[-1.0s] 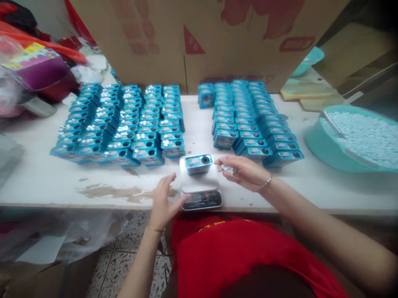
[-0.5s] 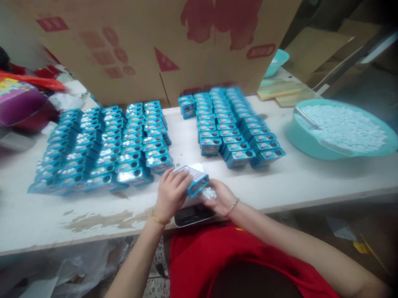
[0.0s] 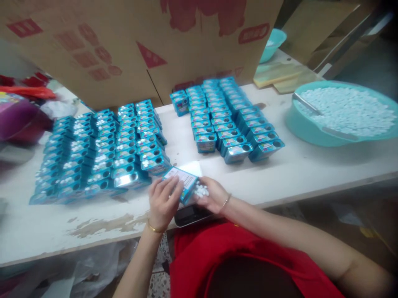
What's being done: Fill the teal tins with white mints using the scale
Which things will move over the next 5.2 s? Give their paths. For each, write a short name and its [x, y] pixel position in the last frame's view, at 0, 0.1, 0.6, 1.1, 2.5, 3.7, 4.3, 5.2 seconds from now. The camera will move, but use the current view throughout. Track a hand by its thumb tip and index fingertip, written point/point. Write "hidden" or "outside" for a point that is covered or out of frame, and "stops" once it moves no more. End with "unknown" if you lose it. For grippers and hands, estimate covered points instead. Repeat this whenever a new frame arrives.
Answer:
teal mint tin: [183, 184] [184, 185] [182, 181] [181, 181] [203, 152] [207, 149] stops
teal mint tin: [155, 165] [155, 165] [155, 165] [155, 165] [155, 165] [187, 181] [183, 181] [183, 181]
handful of white mints: [201, 190] [203, 192] [219, 189] [232, 197] [239, 199] [238, 202] [235, 204] [216, 207]
left hand: [177, 194]/[185, 186] [177, 194]/[185, 186] [185, 188]/[177, 176] [150, 193]/[151, 185] [203, 160]/[202, 148] [190, 184]/[185, 185] [145, 194]/[142, 188] [173, 188]/[177, 183]
right hand: [196, 180]/[192, 183] [196, 179]/[192, 182] [213, 181]/[208, 181] [225, 189]/[221, 188] [228, 188]/[224, 190] [229, 193]/[224, 197] [227, 195]/[223, 198] [207, 200]/[205, 202]

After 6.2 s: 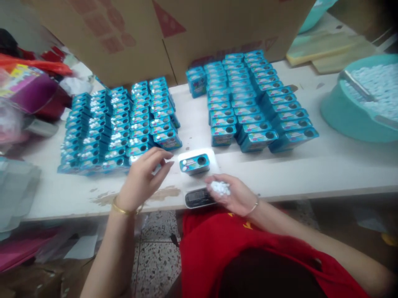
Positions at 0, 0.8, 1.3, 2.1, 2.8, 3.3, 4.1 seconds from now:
teal mint tin: [195, 164] [195, 164] [195, 164] [195, 164] [228, 141] stops
teal mint tin: [167, 138] [167, 138] [167, 138] [167, 138] [167, 138] [170, 139] [185, 161]
handful of white mints: [220, 188] [238, 191] [228, 193] [255, 189] [268, 190] [257, 188] [235, 178]
left hand: [171, 165]/[174, 160] [186, 171]/[188, 171] [193, 171]/[197, 162] [197, 176]/[200, 160] [237, 145]/[237, 132] [173, 141]/[171, 140] [177, 167]/[175, 163]
right hand: [214, 176]/[208, 180] [232, 180]/[228, 184] [221, 180]/[216, 185] [248, 178]/[243, 180] [260, 178]/[256, 179] [250, 178]/[246, 180] [228, 170]/[223, 170]

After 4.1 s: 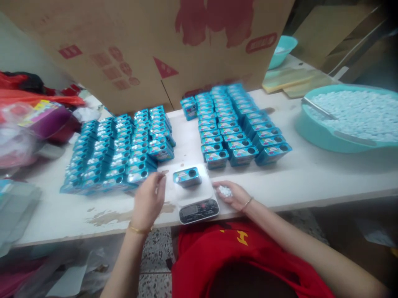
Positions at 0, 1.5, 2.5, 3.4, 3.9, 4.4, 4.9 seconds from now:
teal mint tin: [187, 177] [187, 177] [187, 104] [190, 113] stops
teal mint tin: [161, 149] [161, 149] hidden [177, 175] [170, 177] stops
handful of white mints: [225, 191] [208, 196] [238, 189] [234, 204] [232, 211] [227, 210] [211, 200]
left hand: [170, 182]/[169, 179] [172, 185]/[170, 173] [189, 109]/[188, 100] [176, 175]/[171, 178] [224, 213]/[225, 208] [221, 210]/[221, 209] [173, 178]/[173, 177]
right hand: [218, 184]/[214, 184] [203, 188]/[198, 188] [233, 180]/[231, 182] [228, 196]/[222, 195] [224, 200]/[221, 197] [217, 199]/[215, 198] [207, 190]/[199, 191]

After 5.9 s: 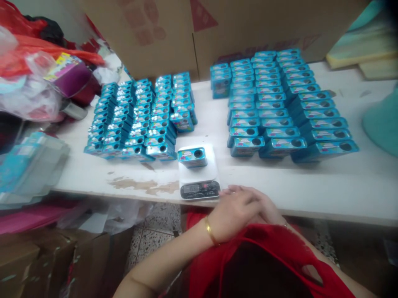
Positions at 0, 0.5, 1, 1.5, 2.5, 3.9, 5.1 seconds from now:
teal mint tin: [183, 120] [183, 120] [183, 120] [183, 120] [183, 120] [186, 114] [192, 158]
handful of white mints: [241, 195] [243, 198] [239, 196] [244, 198] [255, 196] hidden [257, 209]
left hand: [255, 208]/[255, 211] [212, 169]/[213, 172] [215, 168]/[216, 170] [174, 164]/[176, 153] [173, 154]/[173, 140] [196, 108]/[192, 100] [248, 209]/[249, 205]
right hand: [241, 190]/[231, 188] [238, 188]/[231, 187] [235, 186]/[227, 185] [239, 187]/[231, 187] [250, 188]/[244, 185] unknown

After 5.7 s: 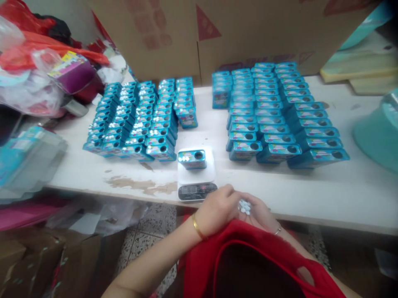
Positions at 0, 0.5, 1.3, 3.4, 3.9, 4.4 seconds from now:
teal mint tin: [192, 159] [192, 159] [209, 161] [220, 101] stops
handful of white mints: [244, 207] [231, 193] [230, 170] [241, 197] [230, 190] [227, 194]
left hand: [235, 205]/[237, 204] [215, 187]/[207, 169] [214, 171]/[220, 164] [237, 198]/[240, 199] [215, 181]/[221, 175] [202, 159]/[201, 154]
right hand: [235, 195]/[233, 193] [226, 183]/[219, 180] [227, 158]/[225, 155] [234, 186]/[231, 181] [228, 177]/[222, 177] [226, 177]/[213, 181]

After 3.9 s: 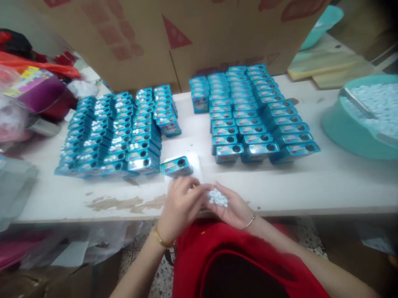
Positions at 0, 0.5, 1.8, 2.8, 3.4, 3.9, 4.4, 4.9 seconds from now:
teal mint tin: [170, 126] [170, 126] [171, 126] [177, 169] [177, 169] [177, 169] [190, 121] [200, 109]
handful of white mints: [218, 198] [216, 202] [235, 197] [240, 214] [231, 207] [218, 200] [226, 191] [231, 189]
left hand: [201, 193]/[206, 185] [184, 171]/[183, 166] [174, 126]/[172, 126] [233, 211]/[234, 209] [224, 209]/[227, 204] [179, 180]/[177, 166] [193, 125]/[191, 116] [184, 110]/[179, 103]
right hand: [215, 184]/[208, 186] [213, 185]/[200, 191] [231, 181]/[222, 187] [229, 199]/[228, 197] [221, 194]/[218, 191] [215, 189]/[207, 188] [223, 180]/[216, 182] [228, 178]/[219, 179]

